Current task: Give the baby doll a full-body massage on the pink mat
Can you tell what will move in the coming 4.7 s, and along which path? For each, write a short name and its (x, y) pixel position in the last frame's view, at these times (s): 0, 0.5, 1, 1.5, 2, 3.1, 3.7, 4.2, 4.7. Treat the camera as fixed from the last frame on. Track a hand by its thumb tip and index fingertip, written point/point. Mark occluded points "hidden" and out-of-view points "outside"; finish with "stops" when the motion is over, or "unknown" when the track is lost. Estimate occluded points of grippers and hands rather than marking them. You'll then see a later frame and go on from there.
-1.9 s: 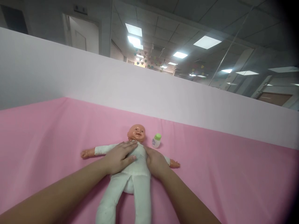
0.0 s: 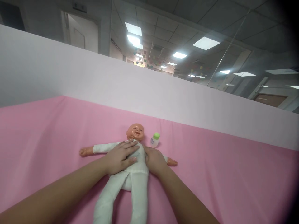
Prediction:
left hand: (136, 160)/(141, 146) (127, 143)/(130, 143) (127, 145)/(130, 144) (138, 194)/(148, 187) (133, 151)/(135, 142) (127, 143)/(127, 145) (138, 166)/(145, 156) (128, 144)/(132, 143) (128, 145)/(132, 142)
right hand: (148, 156)/(141, 145) (131, 181)/(124, 164) (134, 161)/(133, 147) (146, 154)/(143, 149) (147, 155)/(142, 147) (144, 152)/(140, 144) (148, 154)/(142, 146) (142, 157)/(137, 147) (131, 167)/(129, 152)

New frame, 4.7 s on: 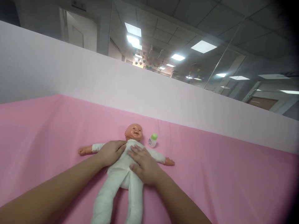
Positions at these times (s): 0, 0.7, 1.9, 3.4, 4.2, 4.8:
left hand: (127, 145)/(131, 143) (102, 143)/(95, 139) (101, 133)/(101, 132) (101, 133)/(102, 132) (101, 134)/(102, 133) (103, 133)/(101, 135)
right hand: (129, 167)/(128, 152) (160, 159)/(164, 147) (170, 151)/(168, 144) (168, 149)/(167, 149) (167, 148)/(167, 151) (167, 150)/(169, 154)

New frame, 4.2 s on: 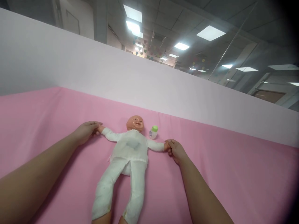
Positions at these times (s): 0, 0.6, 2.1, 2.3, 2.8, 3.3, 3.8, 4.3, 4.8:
right hand: (166, 140)/(166, 143) (166, 141)/(168, 145) (168, 143)/(167, 139) (166, 143)/(168, 142) (168, 139)/(166, 142) (166, 144)/(167, 143) (167, 140)/(167, 142) (165, 143)/(168, 145) (170, 139)/(168, 137)

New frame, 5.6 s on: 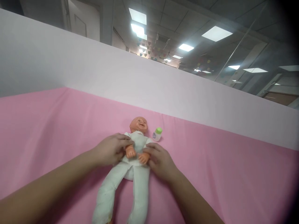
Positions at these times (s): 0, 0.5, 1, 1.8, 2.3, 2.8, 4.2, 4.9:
left hand: (124, 151)/(134, 143) (119, 129)/(117, 131) (120, 130)/(118, 129) (116, 128)/(115, 129) (121, 134)/(122, 130) (126, 148)/(132, 142) (126, 142)/(128, 136) (117, 132)/(117, 127)
right hand: (150, 158)/(143, 151) (166, 140)/(169, 133) (166, 141)/(174, 133) (170, 138)/(171, 135) (163, 141)/(171, 133) (152, 149)/(150, 140) (155, 146)/(158, 137) (164, 142)/(174, 132)

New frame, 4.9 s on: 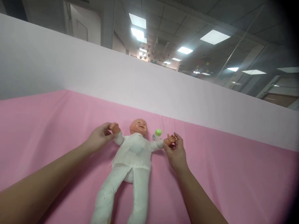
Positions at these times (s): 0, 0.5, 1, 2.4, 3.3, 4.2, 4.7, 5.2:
left hand: (117, 135)/(117, 129) (124, 152)/(130, 147) (110, 131)/(108, 130) (111, 133)/(108, 131) (125, 148)/(126, 141) (112, 141)/(114, 137) (117, 201)/(133, 185) unknown
right hand: (164, 144)/(173, 134) (149, 156)/(145, 148) (168, 141)/(169, 142) (166, 143)/(169, 145) (152, 153)/(151, 144) unknown

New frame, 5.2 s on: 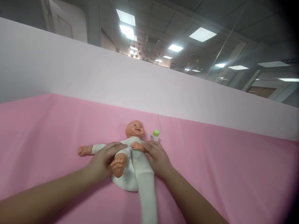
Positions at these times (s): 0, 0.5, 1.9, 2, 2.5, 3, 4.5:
right hand: (148, 151)/(144, 143) (167, 140)/(171, 134) (166, 143)/(168, 143) (166, 142)/(170, 140) (147, 152)/(143, 145) (167, 141)/(171, 138) (164, 143)/(170, 140)

